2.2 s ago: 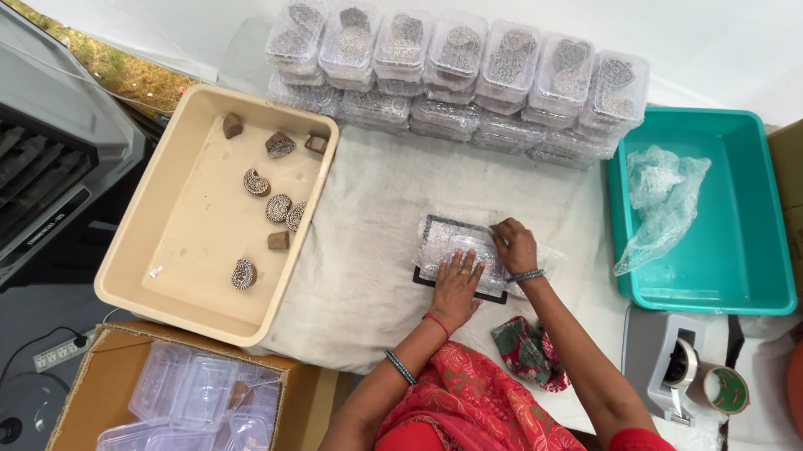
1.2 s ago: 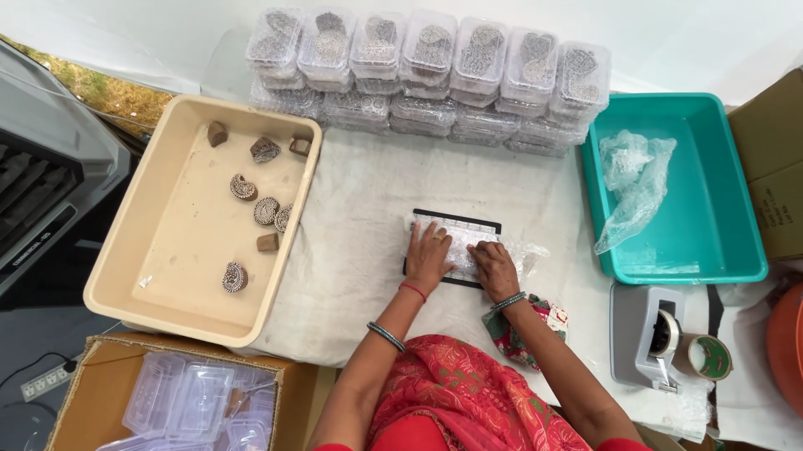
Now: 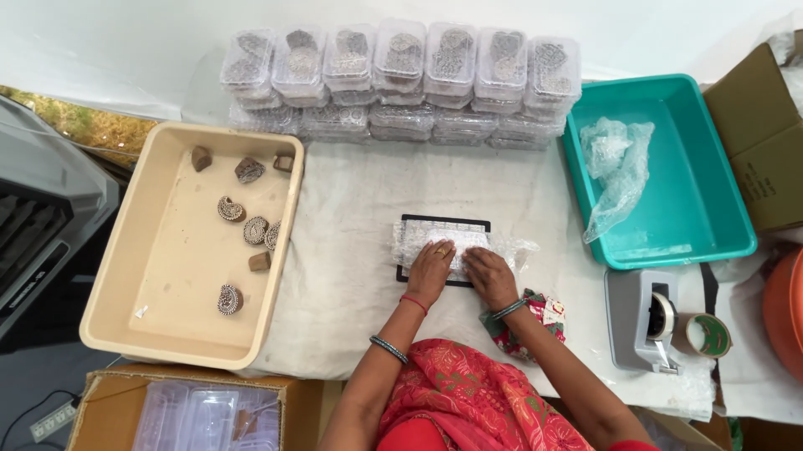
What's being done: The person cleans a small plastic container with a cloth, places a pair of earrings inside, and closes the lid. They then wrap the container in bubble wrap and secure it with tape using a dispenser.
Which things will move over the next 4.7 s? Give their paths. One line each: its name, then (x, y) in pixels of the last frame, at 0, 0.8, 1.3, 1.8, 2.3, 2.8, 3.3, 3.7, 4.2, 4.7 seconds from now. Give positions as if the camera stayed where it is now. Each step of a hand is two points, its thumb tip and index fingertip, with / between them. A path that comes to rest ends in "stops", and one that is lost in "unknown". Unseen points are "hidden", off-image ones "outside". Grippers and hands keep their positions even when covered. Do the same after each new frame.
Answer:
right hand: (469, 271)/(466, 254) (522, 265)/(520, 256) (483, 261)/(481, 255) (465, 263)/(467, 243) (464, 262)/(467, 249) (468, 261)/(467, 248) (472, 273)/(472, 255) (490, 287)/(490, 271) (666, 364)/(662, 364) (658, 364)/(656, 367)

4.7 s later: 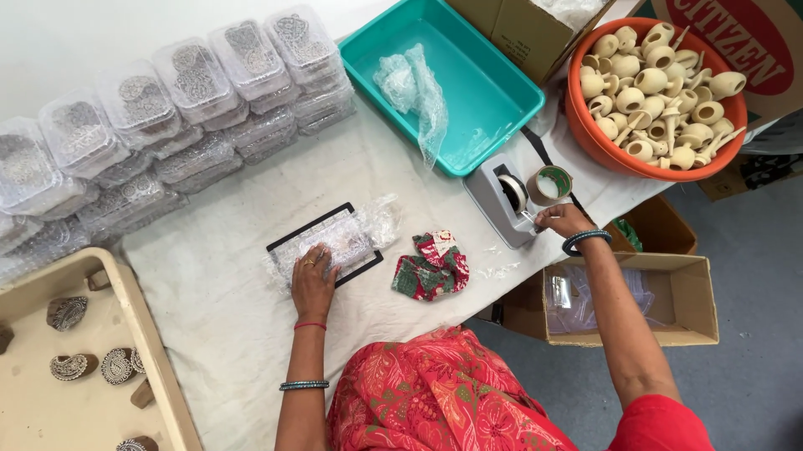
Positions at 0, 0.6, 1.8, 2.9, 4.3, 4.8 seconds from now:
strip of clear tape: (529, 218) (546, 224) hidden (335, 244) hidden hidden
left hand: (338, 268)/(329, 250) (339, 268)/(331, 252) (335, 274)/(325, 257) (339, 268)/(328, 251) (311, 275)/(305, 284) (292, 281)/(295, 279)
right hand: (536, 221)/(537, 223) (554, 220)/(555, 226) (554, 246)/(560, 249) (334, 241)/(345, 241) (300, 257)/(291, 245) (302, 272)/(293, 266)

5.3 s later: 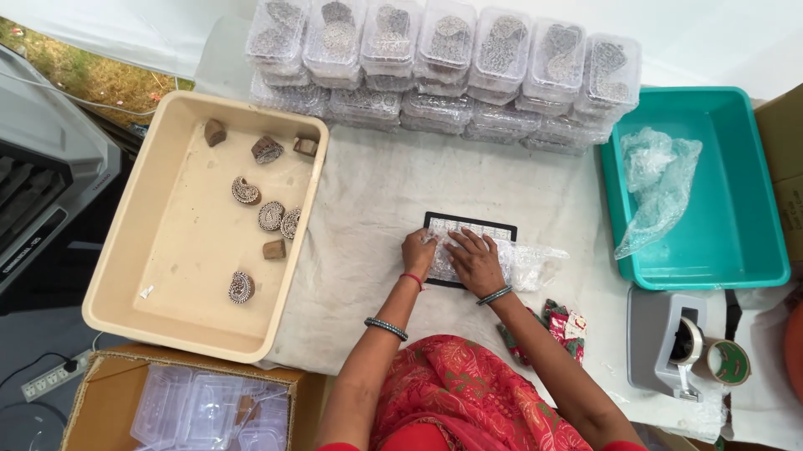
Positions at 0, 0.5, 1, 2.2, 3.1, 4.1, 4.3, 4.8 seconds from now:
small plastic container in bubble wrap: (477, 258) (478, 258) (480, 259) (487, 259) (491, 262) (485, 261) (490, 263) (494, 264)
left hand: (437, 236)/(434, 235) (435, 238)/(436, 232) (441, 240)/(440, 238) (480, 267)/(468, 252) (453, 260)/(456, 247) (458, 245)/(461, 229) (463, 251)/(465, 233) (463, 259)/(466, 238)
right hand: (450, 261)/(445, 244) (446, 262)/(451, 247) (448, 257)/(456, 238) (481, 262)/(481, 240) (474, 248)/(481, 253) (472, 267)/(473, 247) stops

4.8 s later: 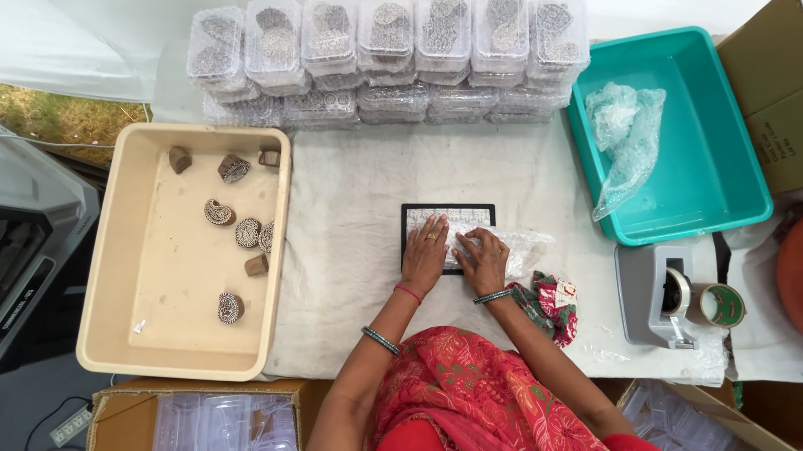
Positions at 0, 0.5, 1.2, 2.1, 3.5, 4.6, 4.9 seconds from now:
right hand: (455, 252)/(458, 234) (473, 257)/(472, 245) (500, 257)/(496, 248) (495, 260)/(495, 253) (496, 257)/(499, 254) (497, 244)/(507, 232) (517, 242)/(507, 243)

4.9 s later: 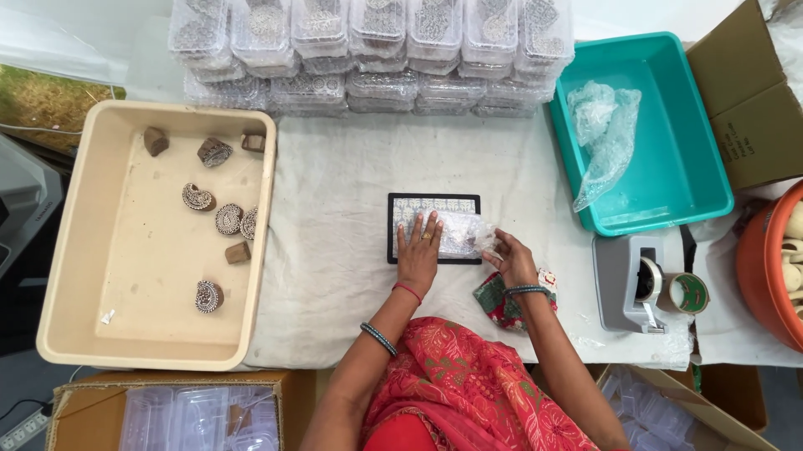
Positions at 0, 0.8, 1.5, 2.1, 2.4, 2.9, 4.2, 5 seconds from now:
left hand: (429, 246)/(440, 220) (430, 249)/(442, 223) (429, 250)/(453, 230) (432, 253)/(453, 233) (434, 253)/(447, 234) (439, 249)/(444, 235) (472, 280)/(472, 241) (466, 278)/(463, 241)
right hand: (506, 236)/(495, 237) (456, 252)/(464, 225) (494, 243)/(495, 224) (472, 248)/(470, 227) stops

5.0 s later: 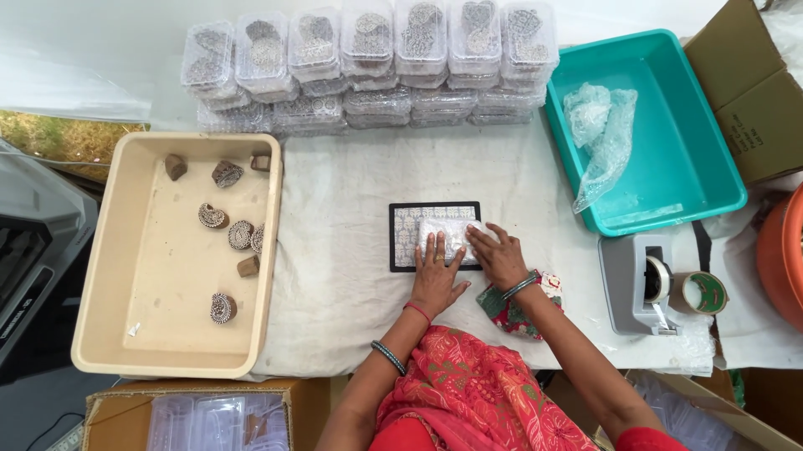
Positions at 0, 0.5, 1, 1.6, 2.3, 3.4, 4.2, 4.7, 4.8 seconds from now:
strip of clear tape: hidden hidden hidden (652, 324) (655, 332) (654, 360) (453, 234) stops
right hand: (475, 254)/(469, 233) (458, 257)/(458, 232) (512, 301)/(507, 287) (670, 327)/(670, 327) (666, 332)/(667, 333) (651, 361)/(654, 364) (457, 230)/(463, 229) (448, 227)/(457, 224) (448, 227)/(460, 222)

